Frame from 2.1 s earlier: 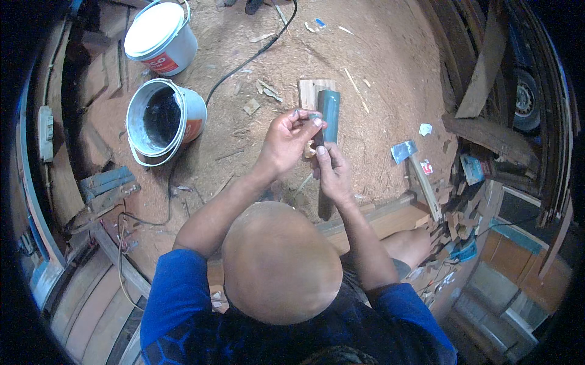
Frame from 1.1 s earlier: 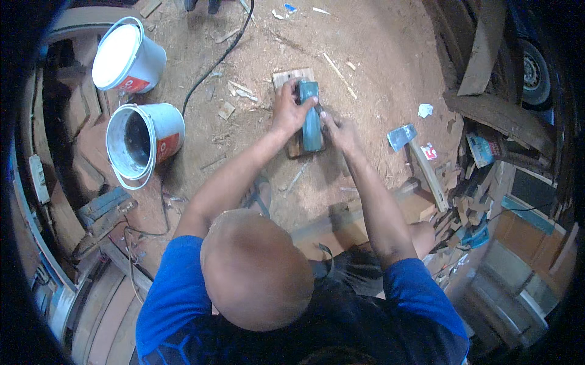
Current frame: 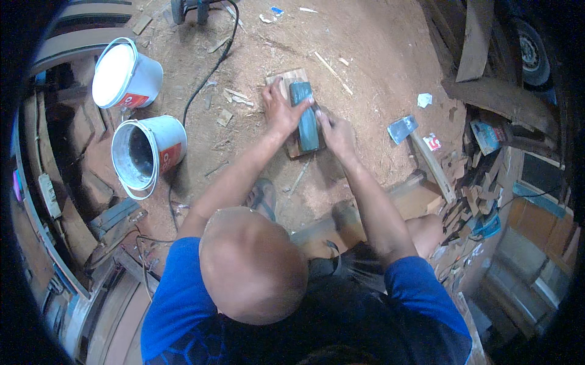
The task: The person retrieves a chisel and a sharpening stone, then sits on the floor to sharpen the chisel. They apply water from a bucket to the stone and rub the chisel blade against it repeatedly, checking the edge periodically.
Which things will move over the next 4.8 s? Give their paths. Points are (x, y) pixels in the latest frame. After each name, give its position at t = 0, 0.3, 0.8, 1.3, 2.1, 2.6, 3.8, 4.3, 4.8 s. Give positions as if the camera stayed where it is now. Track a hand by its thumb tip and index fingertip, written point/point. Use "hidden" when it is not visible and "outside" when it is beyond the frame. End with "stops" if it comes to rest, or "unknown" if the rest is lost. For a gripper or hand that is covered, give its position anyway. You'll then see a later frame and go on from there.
chisel with wooden handle: (329, 128) (331, 109) (345, 167) (318, 155) (263, 149) (270, 150) (274, 145) (290, 159) (302, 162)
left hand: (311, 102)/(277, 77) (313, 85)/(274, 63) (195, 135)/(196, 130) (165, 129)/(166, 129) (233, 108)/(249, 113) (235, 101)/(253, 110) (216, 124)/(218, 113) (274, 104)/(288, 113) (271, 95)/(286, 106)
right hand: (318, 113)/(322, 121) (319, 96)/(322, 107) (329, 145)/(340, 142) (298, 145)/(305, 143) (252, 138)/(256, 132) (259, 142)/(265, 137) (265, 137)/(270, 136) (282, 156)/(290, 142) (296, 162)/(303, 147)

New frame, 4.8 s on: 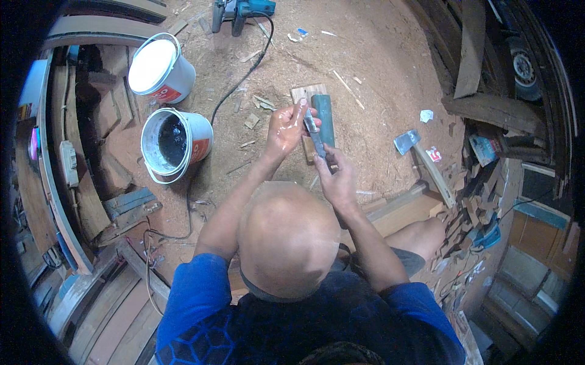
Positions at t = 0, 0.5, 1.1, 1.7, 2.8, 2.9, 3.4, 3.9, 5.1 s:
chisel with wooden handle: (323, 159) (328, 156) (326, 157) (326, 162) (342, 191) (344, 187) (339, 190) (339, 188) (363, 195)
left hand: (301, 100)/(312, 112) (319, 113)/(328, 106) (337, 129)/(337, 113) (323, 120)/(321, 96) (291, 146)/(293, 133) (219, 120)/(221, 115) (169, 110)/(173, 120) (315, 88)/(319, 92) (325, 153)/(328, 138)
right hand: (317, 159)/(323, 147) (323, 159)/(328, 145) (333, 159)/(316, 153) (329, 164)/(321, 149) (336, 179)/(336, 168) (335, 176)/(336, 165) (330, 174)/(330, 163) (330, 175)/(330, 163) (359, 175)/(362, 164)

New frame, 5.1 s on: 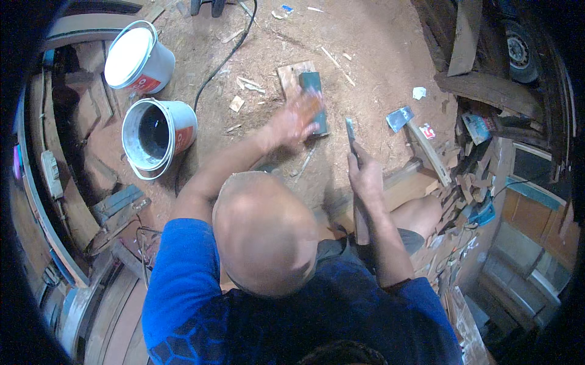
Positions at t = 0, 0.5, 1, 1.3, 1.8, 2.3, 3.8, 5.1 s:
chisel with wooden handle: (358, 175) (331, 170) (333, 175) (329, 134) (328, 135) (331, 147) (333, 155) (330, 158)
left hand: (317, 133)/(319, 118) (312, 141)/(316, 123) (315, 156)/(318, 126) (309, 118)/(313, 86) (310, 123)/(314, 88) (309, 131)/(315, 95) (310, 141)/(315, 107) (335, 122)/(341, 118)
right hand: (353, 155)/(356, 144) (319, 150)/(322, 139) (321, 150)/(322, 139) (316, 110)/(316, 100) (316, 114)/(316, 102) (317, 120)/(318, 109) (319, 128)/(317, 117) (328, 143)/(320, 148)

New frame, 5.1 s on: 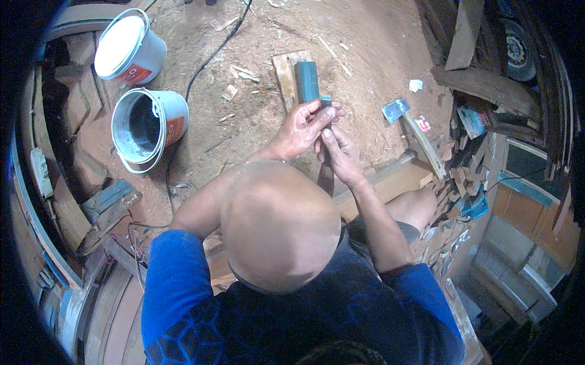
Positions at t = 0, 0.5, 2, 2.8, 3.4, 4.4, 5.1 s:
chisel with wooden handle: (326, 148) (320, 139) (335, 92) (336, 95) (340, 134) (329, 136) (329, 137)
left hand: (333, 111)/(338, 107) (317, 89)/(327, 107) (319, 90)/(315, 66) (322, 95)/(315, 67) (315, 103)/(313, 77) (311, 109)/(315, 88) (307, 114)/(299, 100)
right hand: (325, 132)/(316, 138) (315, 128)/(308, 131) (323, 80)/(327, 87) (322, 82)/(326, 92) (335, 117)/(337, 105) (317, 108)/(318, 96) (313, 103)/(316, 93)

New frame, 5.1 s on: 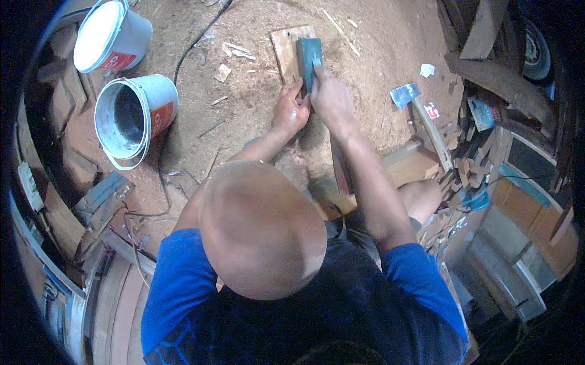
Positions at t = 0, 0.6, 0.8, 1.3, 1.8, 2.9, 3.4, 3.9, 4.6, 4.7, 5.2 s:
chisel with wooden handle: (334, 123) (335, 131) (333, 146) (334, 147) (333, 151) (340, 157) (344, 137) (338, 136) (337, 153) (337, 137) (336, 144)
right hand: (317, 85)/(321, 73) (319, 89)/(321, 77) (318, 102)/(320, 90) (318, 101)/(319, 93) (318, 105)/(320, 96) (323, 112)/(323, 102) (350, 105)/(338, 90) (322, 95)/(325, 85) (322, 107)/(326, 97) (321, 90)/(325, 81) (320, 96)/(322, 89)

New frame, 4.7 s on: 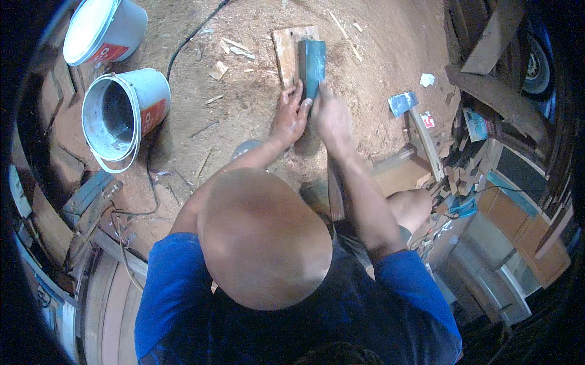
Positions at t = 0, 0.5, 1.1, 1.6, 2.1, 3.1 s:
chisel with wooden handle: (333, 143) (331, 151) (333, 128) (332, 144) (333, 150) (333, 153)
right hand: (320, 95)/(323, 85) (318, 101)/(320, 93) (319, 82)/(321, 74) (319, 94)/(322, 86) (319, 101)/(320, 94) (318, 103)/(320, 95)

